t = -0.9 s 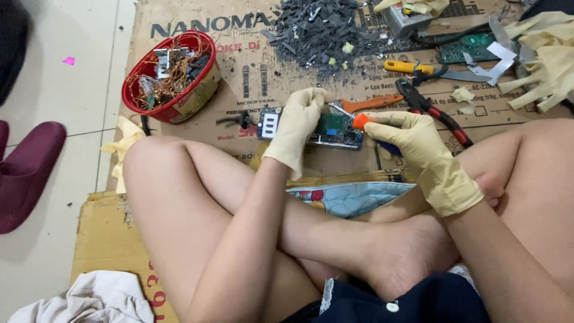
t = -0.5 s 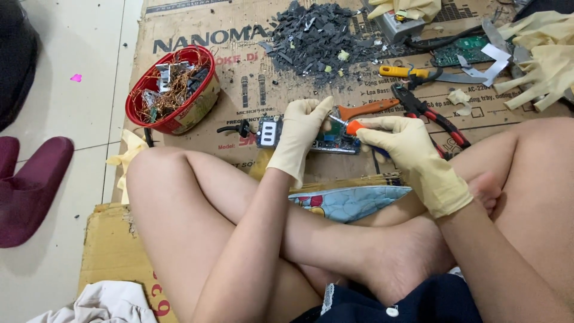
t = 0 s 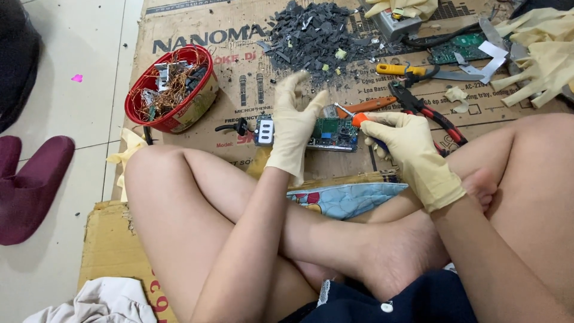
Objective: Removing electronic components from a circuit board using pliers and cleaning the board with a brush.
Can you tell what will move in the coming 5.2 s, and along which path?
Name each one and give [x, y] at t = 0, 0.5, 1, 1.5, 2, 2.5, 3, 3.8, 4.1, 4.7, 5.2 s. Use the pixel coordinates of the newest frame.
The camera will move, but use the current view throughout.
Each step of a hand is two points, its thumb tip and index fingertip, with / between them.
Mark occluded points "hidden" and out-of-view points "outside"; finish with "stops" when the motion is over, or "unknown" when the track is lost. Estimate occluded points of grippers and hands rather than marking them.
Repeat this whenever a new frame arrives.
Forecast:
orange and blue screwdriver: [361, 121] [356, 125] [355, 124] [354, 125] [361, 119] [355, 123] [332, 116] [309, 125] [303, 79] [337, 119] [340, 124]
left hand: [325, 91]/[306, 69] [330, 103]/[332, 108] [343, 100]/[336, 104] [328, 100]/[331, 107] [341, 96]/[336, 98] [320, 90]/[327, 100] [318, 87]/[316, 91] [293, 100]/[297, 107] [243, 85]/[253, 96] [305, 113]/[294, 101] [330, 149]/[311, 115]
right hand: [365, 126]/[366, 117] [359, 128]/[361, 119] [358, 129]/[360, 119] [357, 130]/[358, 119] [364, 123]/[367, 119] [357, 129]/[360, 125] [337, 129]/[340, 132] [311, 144]/[317, 153] [302, 93]/[304, 114] [340, 136]/[336, 139] [342, 136]/[333, 139]

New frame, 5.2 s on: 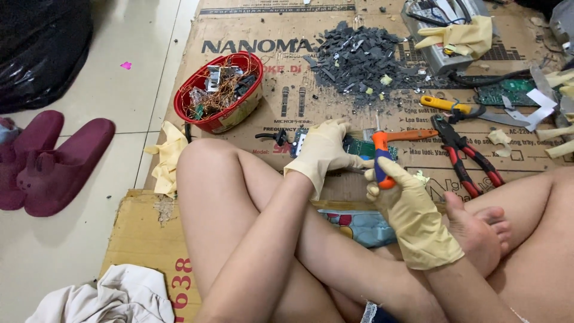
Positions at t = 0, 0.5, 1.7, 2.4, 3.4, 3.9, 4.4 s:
orange and blue screwdriver: [381, 146] [388, 162] [435, 169] [397, 186] [384, 192] [387, 191] [393, 182]
left hand: [365, 168]/[348, 132] [346, 152]/[350, 136] [365, 178]/[367, 148] [361, 185]/[365, 144] [363, 187]/[363, 145] [364, 174]/[363, 148] [361, 183]/[358, 147]
right hand: [383, 158]/[370, 160] [377, 165]/[368, 182] [439, 170]/[440, 179] [398, 189]/[405, 199] [382, 189]/[384, 191] [383, 193]/[384, 195] [395, 185]/[401, 195]

